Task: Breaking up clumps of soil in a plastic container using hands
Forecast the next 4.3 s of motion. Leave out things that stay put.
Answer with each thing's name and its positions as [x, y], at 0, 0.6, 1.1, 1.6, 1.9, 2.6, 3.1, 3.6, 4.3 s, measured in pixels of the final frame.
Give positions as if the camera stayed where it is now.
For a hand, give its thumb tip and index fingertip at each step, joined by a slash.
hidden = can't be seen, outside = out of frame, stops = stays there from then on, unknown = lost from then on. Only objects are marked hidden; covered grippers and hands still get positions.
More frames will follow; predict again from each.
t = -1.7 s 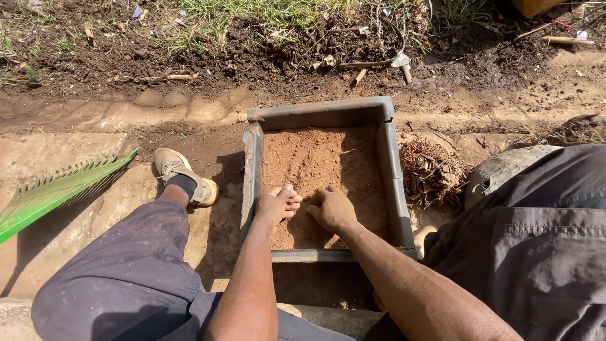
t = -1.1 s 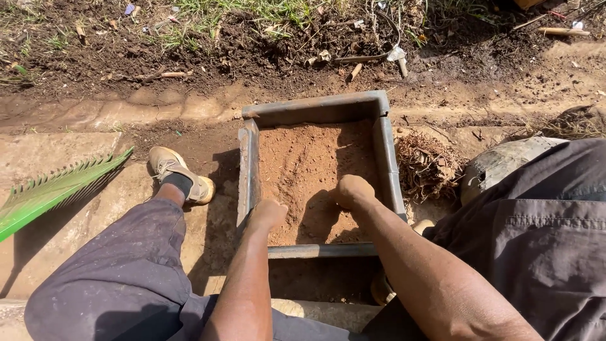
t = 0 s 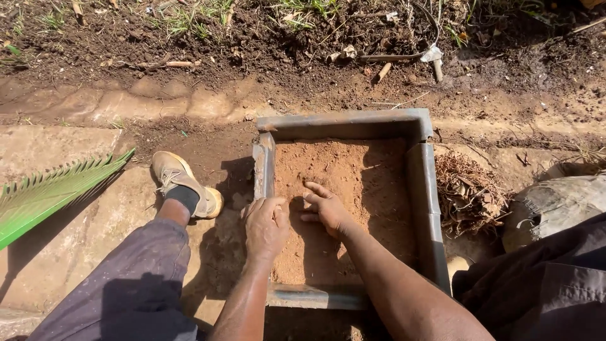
reddish-brown soil: [341, 204] [339, 204] [320, 208] [345, 206] [337, 205] [342, 210] [333, 206] [335, 206] [345, 204]
right hand: [304, 195]/[307, 186] [287, 180]/[294, 155] [336, 178]/[361, 158] [305, 246]/[322, 213] [360, 253]/[345, 243] [280, 269]/[278, 269] [382, 262]/[388, 259] [337, 256]/[348, 263] [284, 186]/[284, 168]

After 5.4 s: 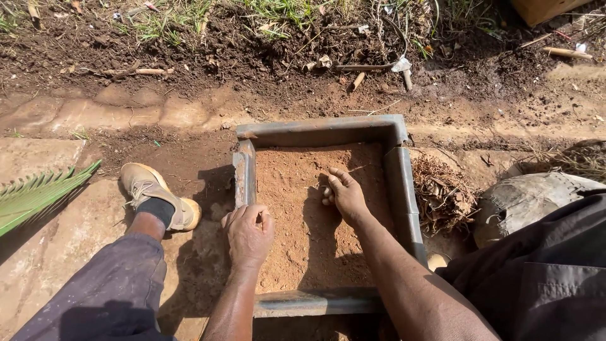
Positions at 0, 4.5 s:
reddish-brown soil: [317, 216] [321, 179]
left hand: [264, 212]/[266, 213] [319, 166]/[285, 148]
right hand: [330, 179]/[329, 174] [321, 158]/[325, 162]

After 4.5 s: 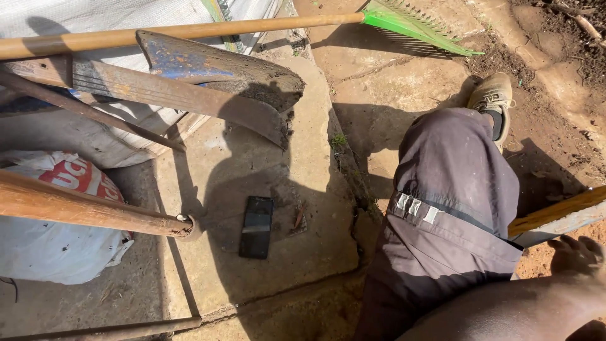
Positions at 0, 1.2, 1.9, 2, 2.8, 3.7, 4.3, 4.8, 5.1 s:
reddish-brown soil: [559, 254] [605, 292] outside outside [535, 282] [537, 292] [537, 284] [539, 295] [541, 285]
left hand: outside [524, 280]/[510, 274] [542, 287]/[523, 277] [554, 293]/[532, 280] [500, 263]/[472, 253] [545, 263]/[510, 255] [497, 273]/[493, 262] [526, 298]/[505, 273] [462, 270]/[450, 267]
right hand: [562, 242]/[554, 247] [565, 335]/outside outside outside [581, 330]/outside outside/[565, 303] [551, 340]/outside [550, 308]/[541, 309] [534, 338]/outside

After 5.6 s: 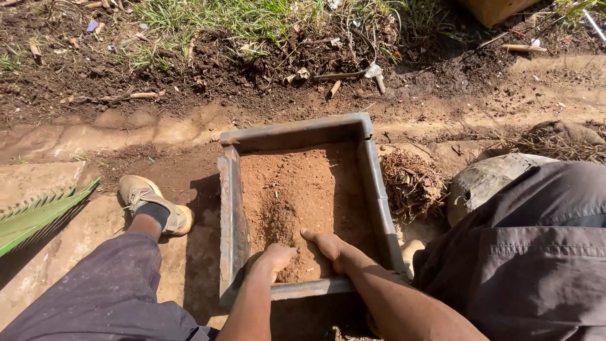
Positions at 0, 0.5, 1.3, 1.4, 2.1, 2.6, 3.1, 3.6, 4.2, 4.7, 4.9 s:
left hand: [298, 257]/[288, 257] [284, 217]/[261, 209] [287, 240]/[284, 236] [289, 238]/[287, 236] [284, 225]/[277, 229] [280, 209]/[280, 189] [279, 221]/[284, 216] [273, 227]/[277, 217] [283, 233]/[277, 230] [271, 222]/[275, 215] [274, 224]/[277, 222]
right hand: [305, 233]/[313, 245] [324, 201]/[328, 191] [329, 260]/[325, 258] [326, 258]/[323, 256] [327, 206]/[324, 210] [323, 233]/[329, 227] [316, 228]/[320, 238] [331, 212]/[331, 229] [321, 216]/[326, 222] [324, 203]/[324, 200] [339, 176]/[337, 176]

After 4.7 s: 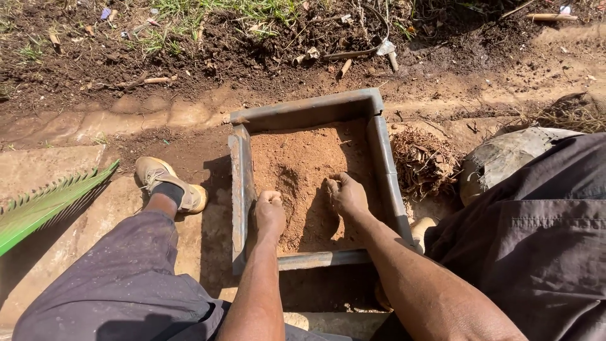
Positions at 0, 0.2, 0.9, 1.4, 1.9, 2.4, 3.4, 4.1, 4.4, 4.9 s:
left hand: [276, 202]/[280, 196] [279, 205]/[282, 202] [274, 213]/[281, 210] [283, 224]/[275, 220] [288, 237]/[278, 237] [281, 206]/[279, 211] [278, 200]/[278, 201] [297, 196]/[299, 191] [300, 192]/[299, 186] [289, 183]/[288, 178]
right hand: [328, 182]/[328, 180] [343, 155]/[341, 155] [336, 157]/[335, 162] [345, 192]/[360, 199] [332, 223]/[350, 228] [316, 190]/[312, 196] [328, 179]/[325, 189] [331, 159]/[320, 169] [338, 157]/[330, 177] [332, 206]/[345, 213]

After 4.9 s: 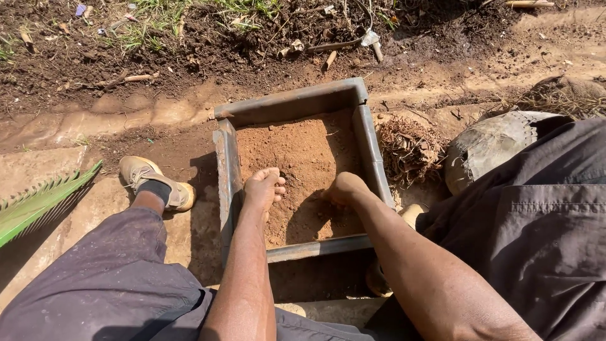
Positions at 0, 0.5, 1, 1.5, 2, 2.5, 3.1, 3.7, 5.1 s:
left hand: [276, 176]/[276, 171] [275, 176]/[275, 173] [276, 179]/[276, 175] [278, 180]/[277, 173] [276, 163]/[281, 167] [283, 139]/[275, 140] [277, 151]/[285, 155] [287, 161]/[285, 153] [277, 193]/[265, 184]
right hand: [321, 198]/[334, 204] [309, 181]/[308, 187] [321, 141]/[312, 157] [330, 156]/[332, 159] [318, 166]/[318, 171] [325, 166]/[326, 173] [335, 171]/[334, 179] [337, 181]/[336, 183] [337, 167]/[339, 164]

